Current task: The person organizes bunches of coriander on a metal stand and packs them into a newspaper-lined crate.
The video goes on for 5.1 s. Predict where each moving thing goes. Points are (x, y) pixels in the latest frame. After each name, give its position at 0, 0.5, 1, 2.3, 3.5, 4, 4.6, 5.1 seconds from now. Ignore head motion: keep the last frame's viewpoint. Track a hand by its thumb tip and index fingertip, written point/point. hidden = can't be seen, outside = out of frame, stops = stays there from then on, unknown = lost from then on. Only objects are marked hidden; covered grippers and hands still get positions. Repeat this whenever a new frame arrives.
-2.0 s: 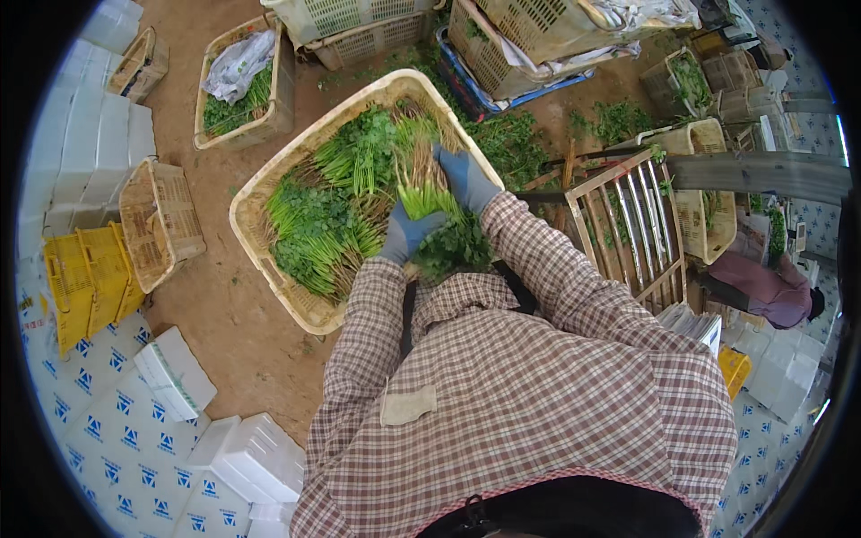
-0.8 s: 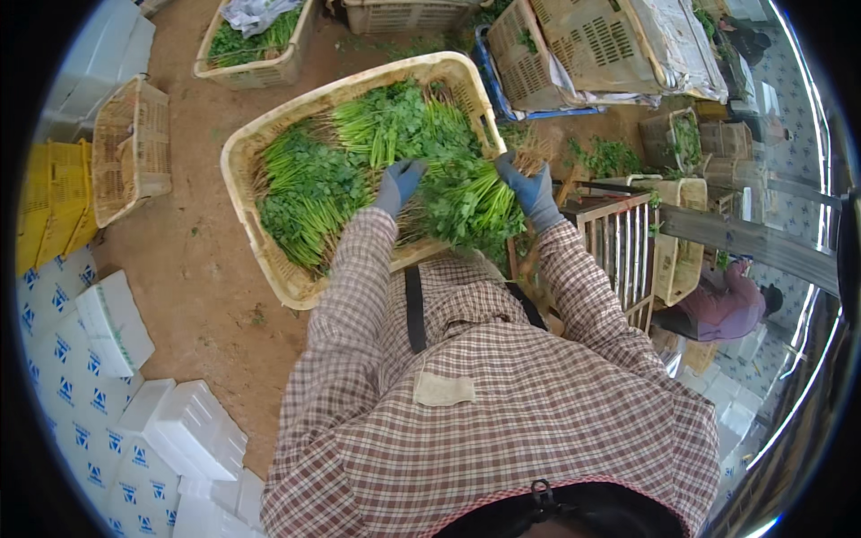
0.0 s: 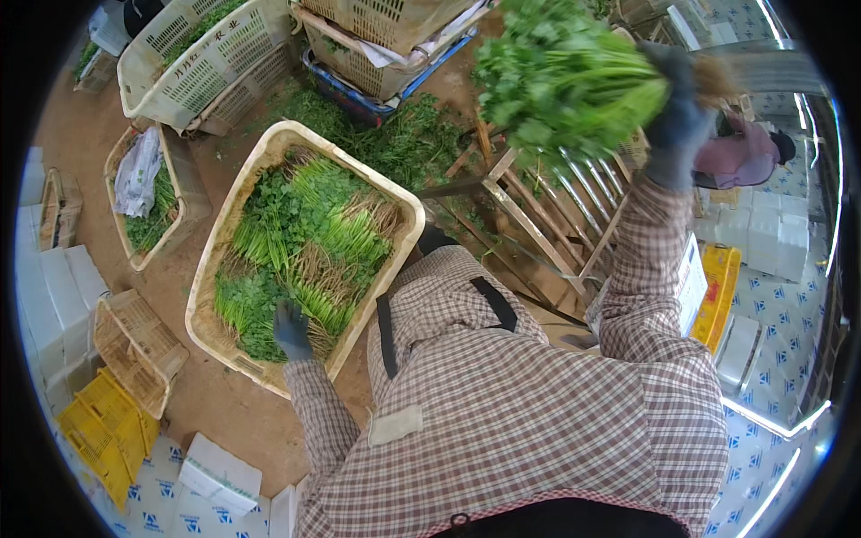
bunch of coriander: (592, 86) (465, 104) (471, 101) (520, 130) (499, 198) (514, 206) (512, 216) (517, 212)
left hand: (289, 304)/(285, 297) (352, 414)/(354, 408) (378, 403)/(383, 400) (559, 163)/(537, 102) (483, 136)/(467, 143) (498, 153)/(474, 139) (497, 174)/(483, 145) (483, 129)/(450, 119)
right hand: (656, 66)/(635, 53) (470, 81)/(472, 77) (459, 90)/(463, 81) (529, 87)/(525, 90) (555, 190)/(536, 194) (570, 203)/(549, 203) (559, 218)/(549, 217) (571, 219)/(577, 231)

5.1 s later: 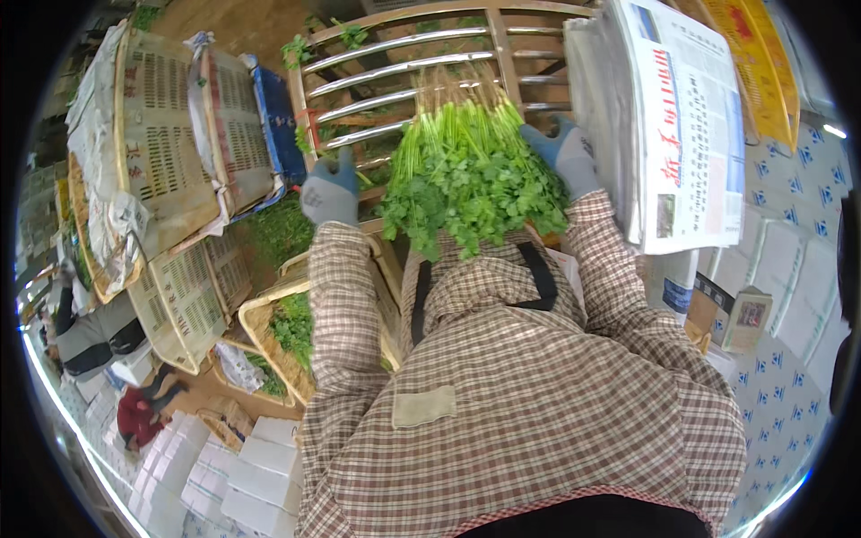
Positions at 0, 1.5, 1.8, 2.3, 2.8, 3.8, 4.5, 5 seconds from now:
bunch of coriander: (465, 167) (463, 167) (460, 165) (469, 164) (474, 165) (474, 165) (483, 157) (470, 165)
small coriander sprig: hidden (400, 182) (226, 249) hidden hidden hidden hidden hidden
left hand: (357, 153)/(337, 165) (368, 174)/(374, 167) (195, 244)/(201, 228) (404, 142)/(399, 133) (404, 132)/(393, 130) (405, 144)/(401, 122) (245, 172)/(221, 186) (397, 113)/(396, 122)
right hand: (518, 128)/(547, 119) (502, 132)/(505, 121) (512, 125)/(514, 119) (523, 133)/(537, 119) (524, 130)/(533, 121) (526, 123)/(551, 106) (417, 194)/(413, 163) (518, 137)/(550, 127)

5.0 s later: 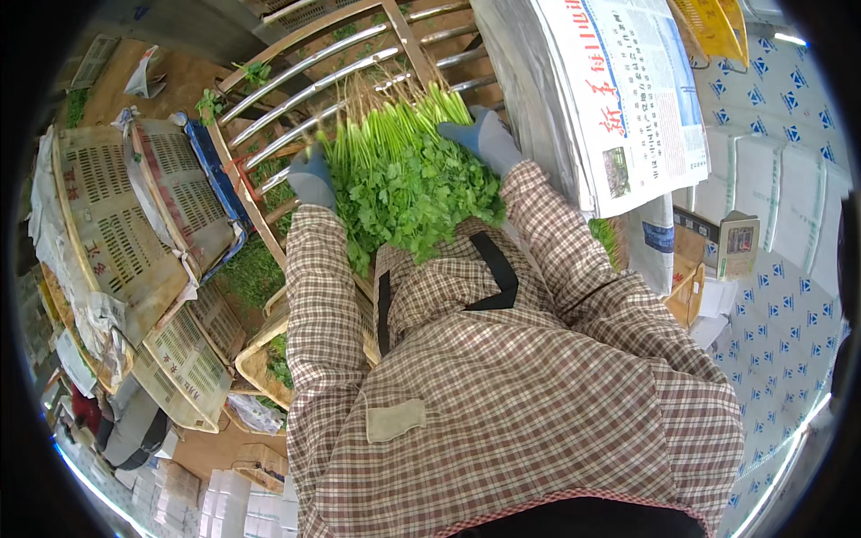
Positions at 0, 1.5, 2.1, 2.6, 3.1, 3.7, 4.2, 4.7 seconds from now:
bunch of coriander: (404, 169) (404, 177) (391, 177) (392, 173) (383, 174) (399, 173) (383, 174) (389, 172)
left hand: (320, 140)/(323, 147) (369, 170)/(370, 155) (284, 200)/(276, 194) (399, 160)/(394, 151) (225, 258)/(216, 250) (387, 139)/(382, 138) (276, 75)/(252, 59) (239, 68)/(232, 74)
right hand: (442, 129)/(478, 108) (428, 121)/(445, 113) (433, 121)/(445, 119) (414, 127)/(449, 107) (423, 116)/(447, 104) (394, 225)/(381, 180) (393, 222)/(384, 179) (399, 232)/(385, 193)

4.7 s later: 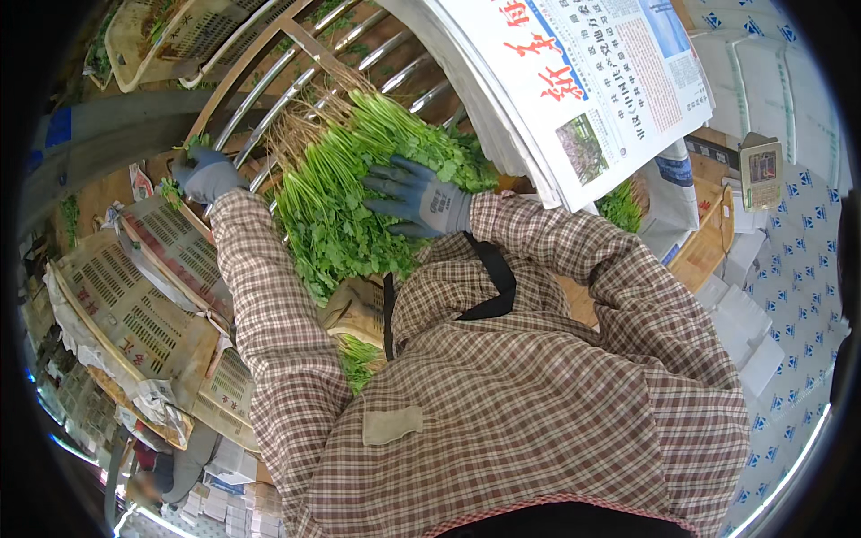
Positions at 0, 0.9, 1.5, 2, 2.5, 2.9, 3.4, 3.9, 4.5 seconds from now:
bunch of coriander: (366, 180) (370, 184) (365, 182) (375, 174) (381, 166) stops
left hand: (187, 139)/(186, 144) (345, 115)/(331, 123) (374, 158)/(356, 131) (297, 209)/(292, 203) (368, 153)/(358, 138) (365, 156)/(357, 141) (366, 158)/(357, 143) (370, 152)/(368, 117) (369, 154)/(366, 118)
right hand: (395, 235)/(368, 203) (397, 215)/(378, 179) (406, 208)/(388, 179) (395, 127)/(412, 96) (396, 117)/(411, 107) (379, 120)/(396, 96) (378, 121)/(401, 92) (372, 109)/(395, 92) (391, 111)/(404, 95)

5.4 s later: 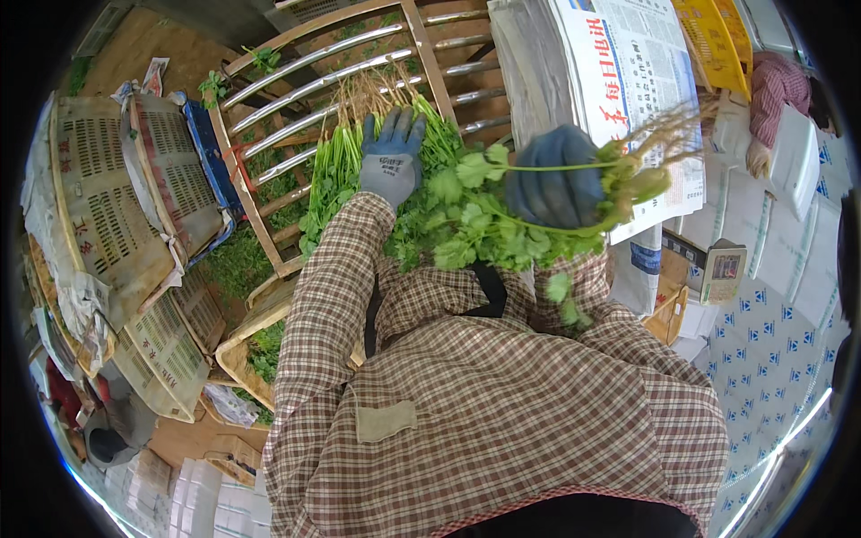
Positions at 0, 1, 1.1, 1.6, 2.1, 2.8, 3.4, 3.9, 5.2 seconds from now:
bunch of coriander: (385, 169) (404, 163) (403, 162) (402, 166) (398, 166) (409, 162) (406, 167) (406, 171) (407, 157)
left hand: (408, 147)/(420, 117) (415, 151)/(424, 119) (417, 148)/(423, 118) (451, 148)/(446, 121) (445, 158)/(443, 130) (435, 114)/(428, 98) (431, 125)/(427, 105) (426, 129)/(432, 108) (378, 137)/(350, 142)
right hand: (645, 202)/(591, 223) (464, 95)/(468, 96) (459, 90)/(465, 95) (477, 113)/(482, 114) (452, 105)/(466, 106) (443, 105)/(460, 101) (441, 117)/(448, 108) (447, 116)/(457, 110) (416, 139)/(443, 124)

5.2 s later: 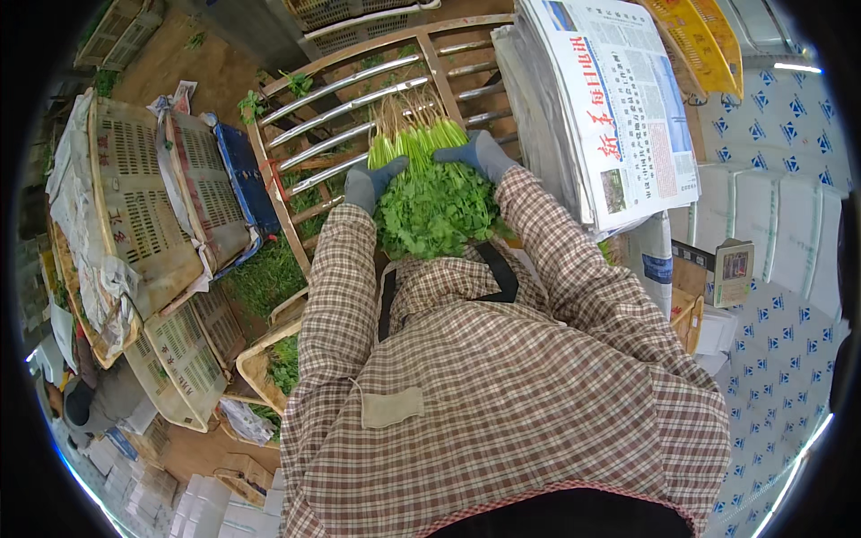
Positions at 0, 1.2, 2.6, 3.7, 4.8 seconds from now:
bunch of coriander: (428, 178) (414, 191) (477, 228) (586, 240) (553, 204)
left hand: (400, 158)/(375, 164) (386, 172)/(378, 180) (464, 220)/(474, 200) (601, 234)/(582, 222) (552, 198)/(548, 197)
right hand: (436, 160)/(461, 147) (429, 161)/(433, 162) (483, 238)/(496, 222) (603, 237)/(594, 234) (563, 205)/(556, 205)

